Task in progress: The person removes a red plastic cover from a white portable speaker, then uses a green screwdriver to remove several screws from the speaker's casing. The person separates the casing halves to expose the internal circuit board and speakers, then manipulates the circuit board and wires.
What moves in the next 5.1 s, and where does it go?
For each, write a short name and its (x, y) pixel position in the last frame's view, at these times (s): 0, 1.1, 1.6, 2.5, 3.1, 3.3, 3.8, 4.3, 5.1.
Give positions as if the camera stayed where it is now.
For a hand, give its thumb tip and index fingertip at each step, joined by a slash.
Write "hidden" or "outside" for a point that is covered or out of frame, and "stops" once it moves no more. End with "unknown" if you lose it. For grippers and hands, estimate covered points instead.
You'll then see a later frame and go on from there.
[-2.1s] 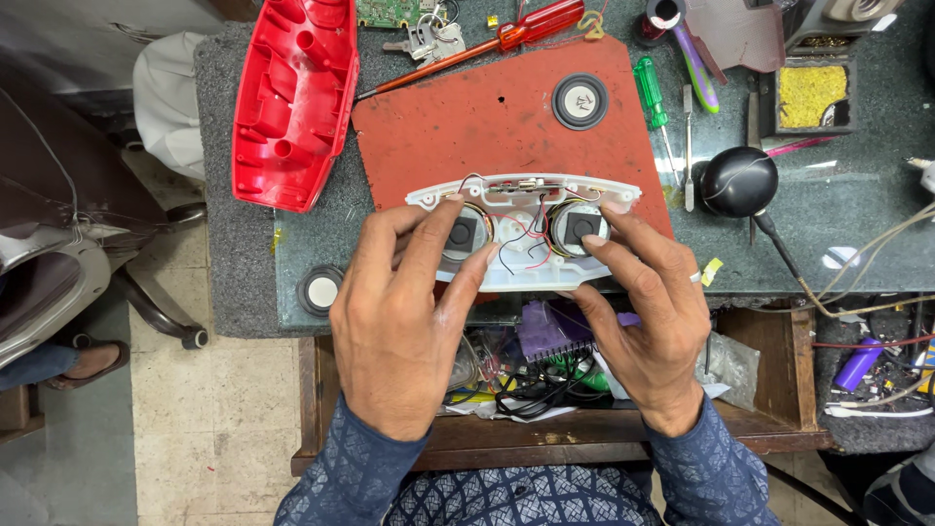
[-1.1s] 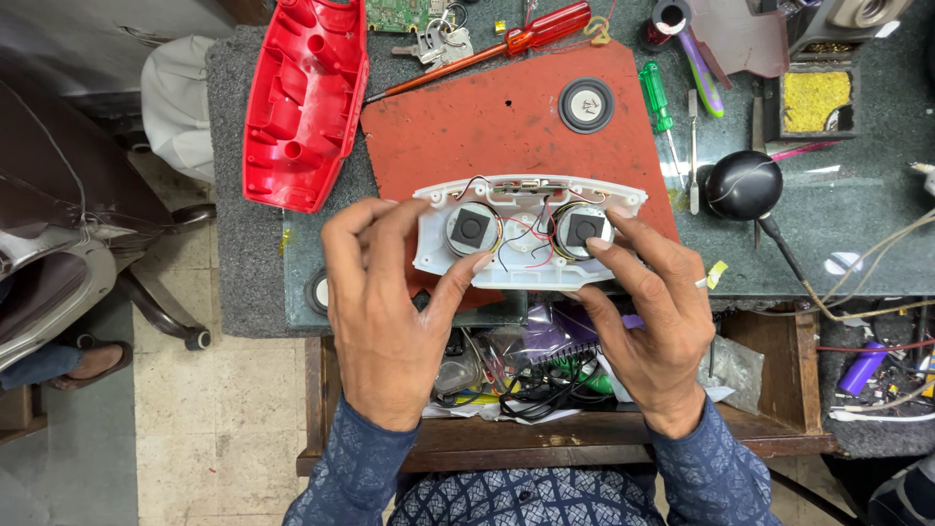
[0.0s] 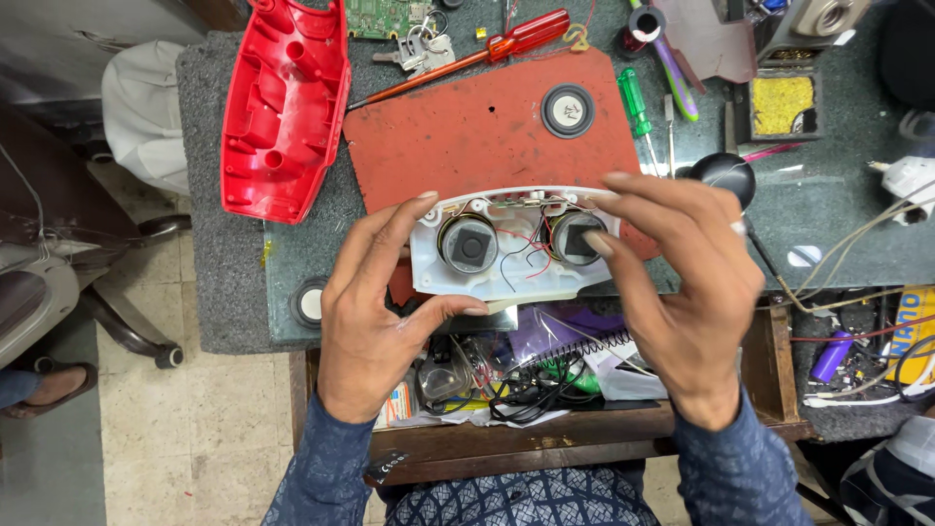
white speaker casing half: (517, 245) (537, 223) (537, 223) (537, 223) (537, 223) (537, 223) (537, 223) (536, 227) (535, 216)
small green circuit board with wires: (532, 202) (563, 238) (557, 246) (553, 262) (556, 263) (555, 263) (554, 260) (548, 230) (530, 196)
left hand: (482, 308)/(430, 197) (506, 296)/(449, 173) (556, 294)/(530, 214) (536, 306)/(528, 228) (542, 306)/(531, 225) (538, 307)/(527, 225) (538, 302)/(519, 225) (521, 267)/(508, 238) (503, 222)/(493, 219)
right hand: (599, 239)/(612, 206) (607, 241)/(611, 243) (595, 254)/(605, 257) (558, 279)/(597, 214) (559, 282)/(599, 213) (558, 282)/(598, 213) (558, 282)/(598, 214) (559, 286)/(599, 203) (575, 246)/(601, 188)

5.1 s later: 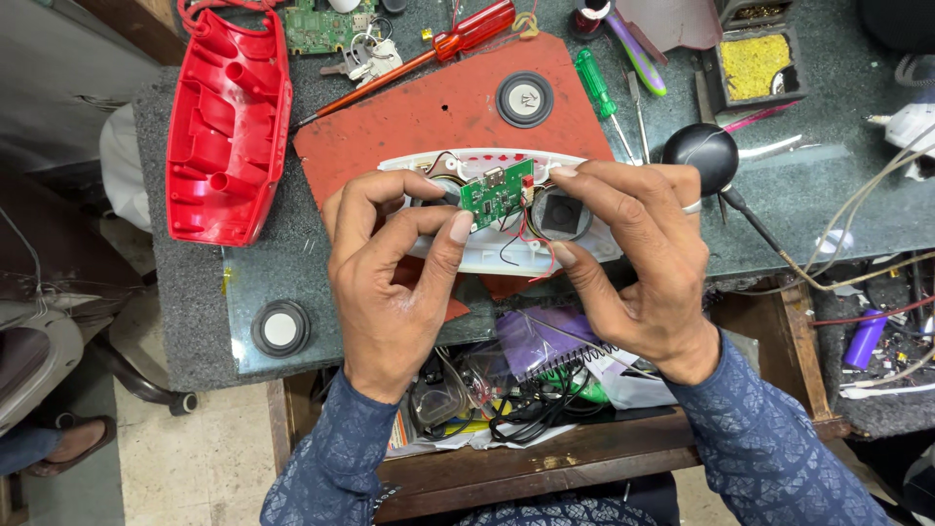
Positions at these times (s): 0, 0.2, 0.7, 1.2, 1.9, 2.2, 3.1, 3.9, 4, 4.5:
small green circuit board with wires: (497, 194) (499, 192) (501, 187) (497, 192) (483, 187) (482, 178) (509, 175) (526, 187) stops
left hand: (470, 224)/(460, 222) (476, 223)/(467, 222) (472, 221)/(459, 213) (531, 261)/(479, 231) (488, 230)/(480, 224) (477, 220)/(469, 212) (514, 269)/(481, 208) (518, 245)/(491, 174) (512, 235)/(492, 166) (501, 218)/(500, 152)
right hand: (552, 243)/(566, 176) (546, 247)/(565, 174) (544, 245)/(562, 176) (548, 242)/(561, 174) (557, 240)/(554, 171) (551, 242)/(554, 169) (545, 206)/(543, 152) (548, 224)/(551, 164) stops

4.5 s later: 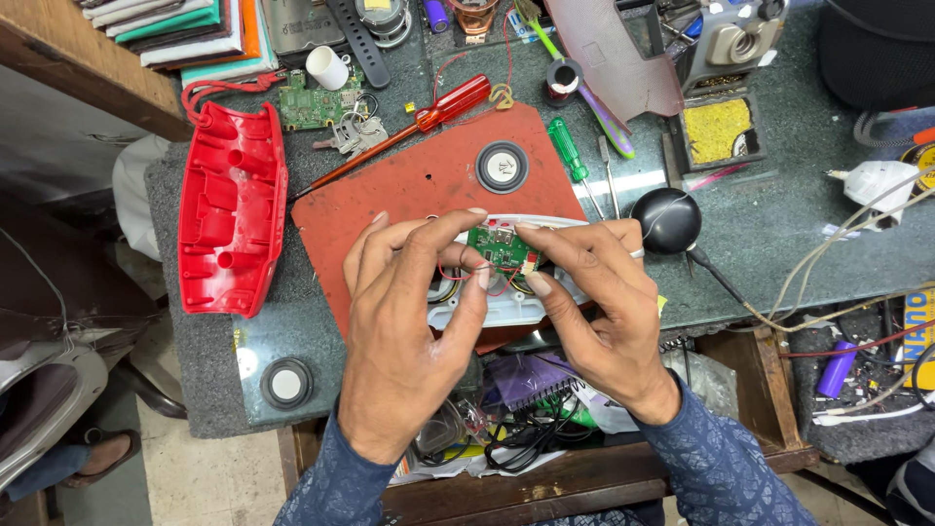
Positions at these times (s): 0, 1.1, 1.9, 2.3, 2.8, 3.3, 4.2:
small green circuit board with wires: (503, 248) (508, 246) (511, 242) (515, 243) (510, 240) (511, 241) (523, 228)
left hand: (484, 278)/(479, 222) (477, 267)/(464, 193) (430, 246)/(421, 218) (496, 300)/(482, 244) (444, 268)/(452, 245) (434, 291)/(438, 268) (459, 265)/(461, 238)
right hand: (531, 279)/(528, 231) (537, 272)/(537, 224) (538, 269)/(537, 222) (537, 269)/(540, 219) (536, 269)/(539, 220) (538, 268)/(540, 219) (546, 262)/(558, 211)

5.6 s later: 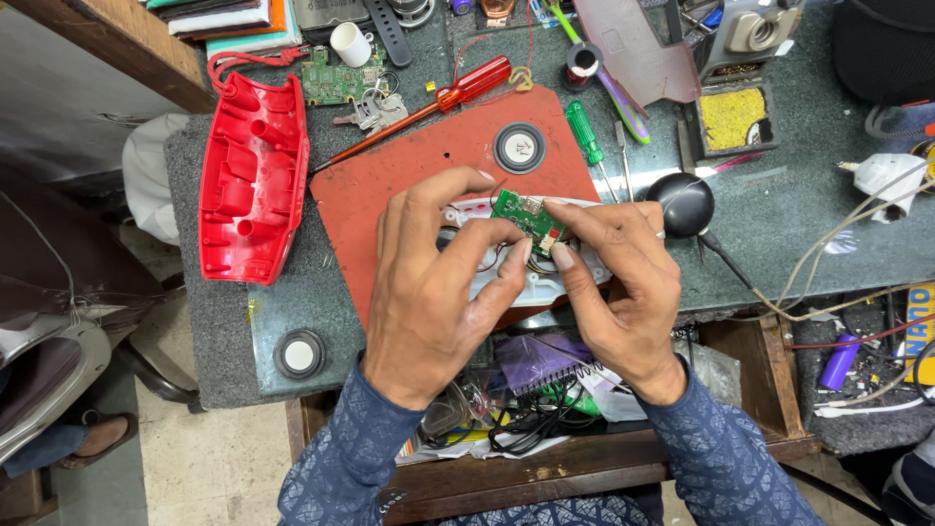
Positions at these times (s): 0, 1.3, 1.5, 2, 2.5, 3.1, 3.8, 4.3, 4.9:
small green circuit board with wires: (527, 221) (524, 218) (523, 223) (520, 227) (513, 213) (542, 233) (551, 241) (550, 248) (541, 240)
left hand: (520, 254)/(507, 231) (502, 261)/(497, 237) (499, 249)/(491, 228) (491, 234)/(483, 221) (482, 228)/(480, 221) (470, 225)/(475, 207) (460, 251)/(450, 195) (435, 250)/(420, 224) (539, 303)/(549, 257)
right hand: (556, 248)/(556, 204) (547, 253)/(533, 239) (555, 258)/(538, 245) (541, 254)/(550, 242) (516, 261)/(502, 232) (569, 247)/(576, 232) (619, 258)/(627, 236) (620, 258)/(628, 237) (614, 271)/(617, 253)

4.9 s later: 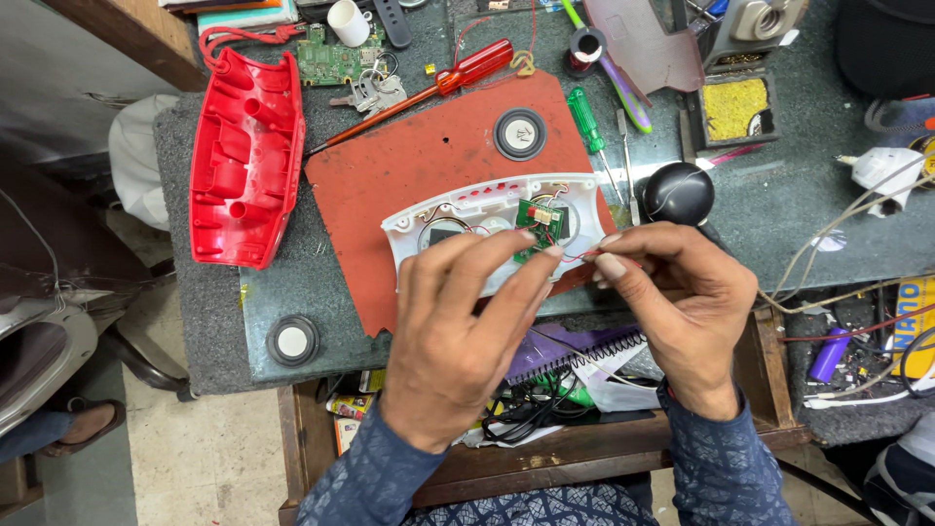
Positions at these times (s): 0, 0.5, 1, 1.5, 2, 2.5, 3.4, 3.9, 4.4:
small green circuit board with wires: (539, 229) (537, 236) (540, 232) (544, 228) (545, 224) (548, 224) (547, 219) (547, 229) (549, 248)
left hand: (536, 292)/(548, 245) (504, 273)/(500, 243) (544, 317)/(532, 290) (540, 315)/(532, 296) (505, 306)/(496, 302) (501, 303)/(488, 301) (488, 308)/(478, 298) (511, 253)/(504, 216) (530, 267)/(526, 245)
right hand: (611, 262)/(615, 243) (599, 275)/(599, 258) (608, 271)/(600, 260) (609, 269)/(601, 263) (624, 256)/(615, 255) (617, 253)/(613, 260) (633, 254)/(615, 229) (564, 244)/(539, 186) (556, 277)/(538, 214)

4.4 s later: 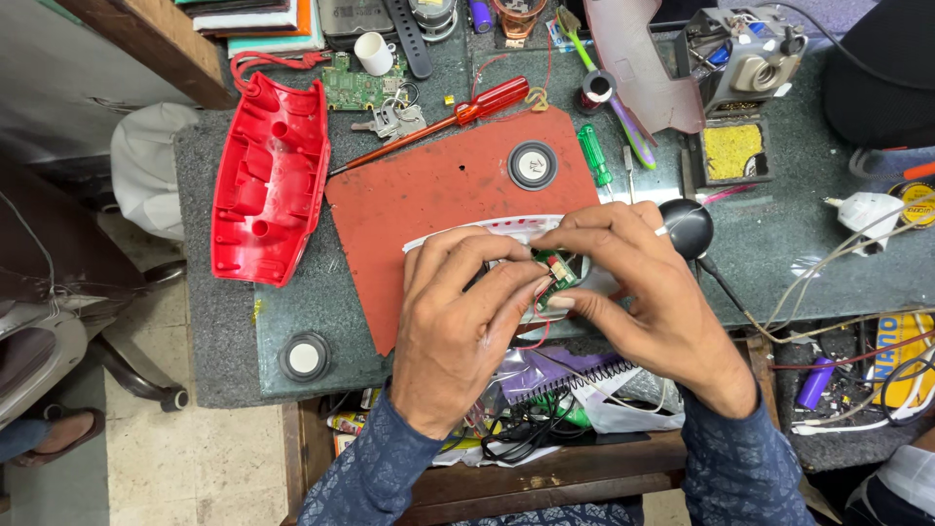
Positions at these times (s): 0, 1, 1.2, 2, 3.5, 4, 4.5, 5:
small green circuit board with wires: (555, 273) (564, 252) (547, 256) (540, 245) (540, 241) (530, 235) (531, 238) (537, 248)
left hand: (539, 292)/(536, 271) (505, 289)/(505, 257) (535, 308)/(506, 247) (542, 274)/(532, 258) (528, 291)/(524, 266) (524, 277)/(519, 253) (534, 273)/(535, 252) (537, 275)/(534, 258)
right hand: (562, 301)/(547, 241) (575, 278)/(582, 217) (561, 281)/(573, 220) (550, 275)/(569, 216) (541, 276)/(568, 219) (544, 271)/(568, 211) (545, 277)/(566, 221) (553, 280)/(572, 231)

